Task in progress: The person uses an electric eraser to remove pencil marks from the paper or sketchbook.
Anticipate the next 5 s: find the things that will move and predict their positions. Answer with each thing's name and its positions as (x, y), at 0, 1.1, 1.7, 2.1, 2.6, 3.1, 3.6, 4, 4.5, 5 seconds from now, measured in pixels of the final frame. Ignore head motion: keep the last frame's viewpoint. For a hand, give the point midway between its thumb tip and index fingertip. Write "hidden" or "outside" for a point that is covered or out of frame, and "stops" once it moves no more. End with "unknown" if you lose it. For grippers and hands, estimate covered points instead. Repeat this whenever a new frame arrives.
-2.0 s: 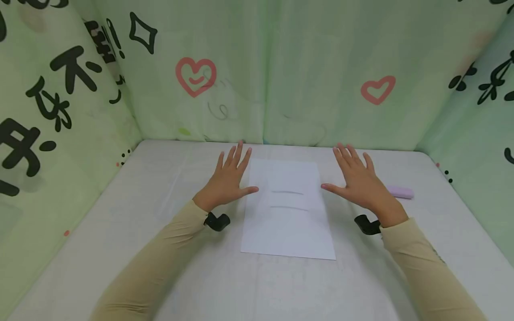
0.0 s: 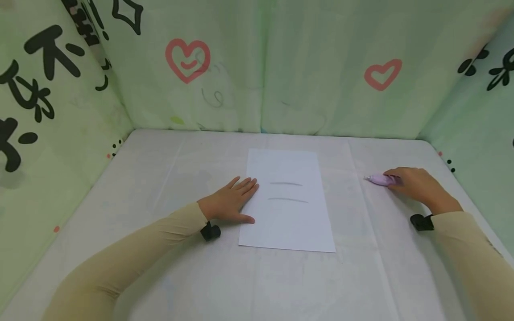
lavender electric eraser: (387, 180) (358, 181) (349, 183) (346, 180) (331, 182) (325, 179) (322, 178) stops
right hand: (391, 181) (361, 181) (352, 186) (348, 184) (335, 183) (334, 183) (331, 182) stops

